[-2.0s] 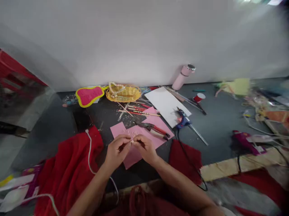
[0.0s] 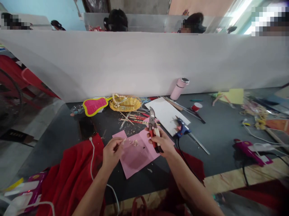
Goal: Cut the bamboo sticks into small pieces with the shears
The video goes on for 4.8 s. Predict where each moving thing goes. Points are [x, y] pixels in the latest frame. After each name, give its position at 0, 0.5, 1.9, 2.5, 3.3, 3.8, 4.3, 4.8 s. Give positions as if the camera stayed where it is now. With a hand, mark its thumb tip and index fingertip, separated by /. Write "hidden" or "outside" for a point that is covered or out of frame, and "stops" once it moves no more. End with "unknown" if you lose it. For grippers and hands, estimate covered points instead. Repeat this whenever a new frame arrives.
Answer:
red-handled pruning shears: [154, 130] [138, 139] [136, 144] [140, 140] stops
left hand: [123, 143]/[124, 143] [121, 141]/[122, 141] [126, 147]/[127, 149] [126, 144]/[127, 143] [126, 145]/[124, 152] [126, 145]/[125, 145] [126, 147]/[125, 151] [125, 145]/[125, 148]
right hand: [151, 137]/[151, 130] [146, 149]/[139, 143] [143, 150]/[137, 138] [146, 145]/[140, 134] [145, 146]/[139, 136] [145, 145]/[140, 134] [145, 147]/[138, 134] [145, 146]/[139, 136]

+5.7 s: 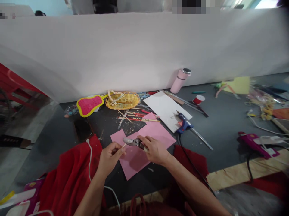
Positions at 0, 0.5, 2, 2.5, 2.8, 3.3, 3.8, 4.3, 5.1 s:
short thin bamboo stick: [124, 146] [124, 147] [124, 150] [124, 149] [122, 152] [123, 146] [124, 147] [124, 149] [121, 141]
left hand: [124, 148]/[122, 152] [123, 149]/[123, 153] [124, 150]/[120, 157] [124, 149]/[121, 156] [124, 153]/[121, 158] [124, 147]/[123, 152] [124, 148]/[123, 154] [125, 149]/[122, 155] [121, 144]/[121, 150]
right hand: [144, 146]/[137, 137] [145, 151]/[137, 140] [144, 150]/[135, 139] [145, 153]/[136, 141] [145, 151]/[135, 138] [144, 149]/[137, 140] [144, 151]/[137, 139] [144, 150]/[136, 140] [144, 145]/[141, 132]

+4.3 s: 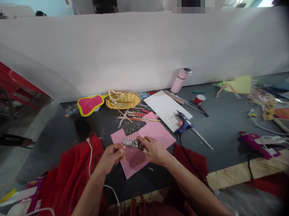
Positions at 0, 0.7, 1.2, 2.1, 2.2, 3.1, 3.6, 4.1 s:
red-handled pruning shears: [137, 144] [142, 138] [152, 129] [152, 132] stops
short thin bamboo stick: [124, 148] [121, 140] [116, 138] stops
left hand: [124, 148]/[122, 154] [121, 143]/[121, 149] [117, 141]/[118, 145] [114, 141]/[116, 146] stops
right hand: [144, 150]/[136, 139] [144, 144]/[141, 132] [152, 133]/[154, 124] [130, 128]/[130, 128] [127, 128]/[126, 128] [129, 139]/[124, 139] [133, 140]/[130, 139] [132, 142]/[129, 144]

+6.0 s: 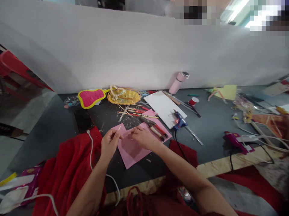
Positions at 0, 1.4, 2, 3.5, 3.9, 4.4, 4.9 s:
short thin bamboo stick: [119, 129] [121, 130] [121, 131] [134, 141] stops
left hand: [119, 132]/[120, 136] [122, 133]/[122, 132] [120, 133]/[121, 132] [135, 141]/[136, 142] [134, 142]/[136, 144] stops

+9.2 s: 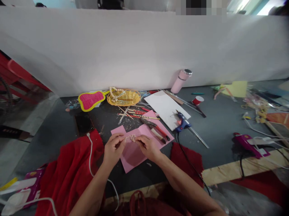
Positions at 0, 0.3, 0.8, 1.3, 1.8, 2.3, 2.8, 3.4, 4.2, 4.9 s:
red-handled pruning shears: [155, 128] [155, 128] [157, 127] [161, 119] [138, 135] [135, 138] [136, 140] [138, 138] [138, 139] [138, 140]
short thin bamboo stick: [126, 138] [125, 137] [127, 139] [124, 138] [120, 135] [121, 138] [122, 139] [124, 139] [125, 141] [125, 143]
left hand: [125, 140]/[127, 141] [124, 139]/[125, 140] [126, 142]/[128, 143] [124, 140]/[126, 140] [120, 138]/[122, 136] [123, 140]/[126, 139] [125, 142]/[127, 142] [124, 141]/[126, 142] [124, 141]/[125, 145] [126, 143]/[123, 148]
right hand: [137, 141]/[133, 141] [141, 138]/[136, 135] [156, 134]/[156, 130] [155, 129]/[155, 124] [147, 143]/[139, 136] [145, 146]/[137, 139] [143, 146]/[138, 131] [144, 141]/[139, 131] [144, 142]/[139, 134] [145, 144]/[138, 133]

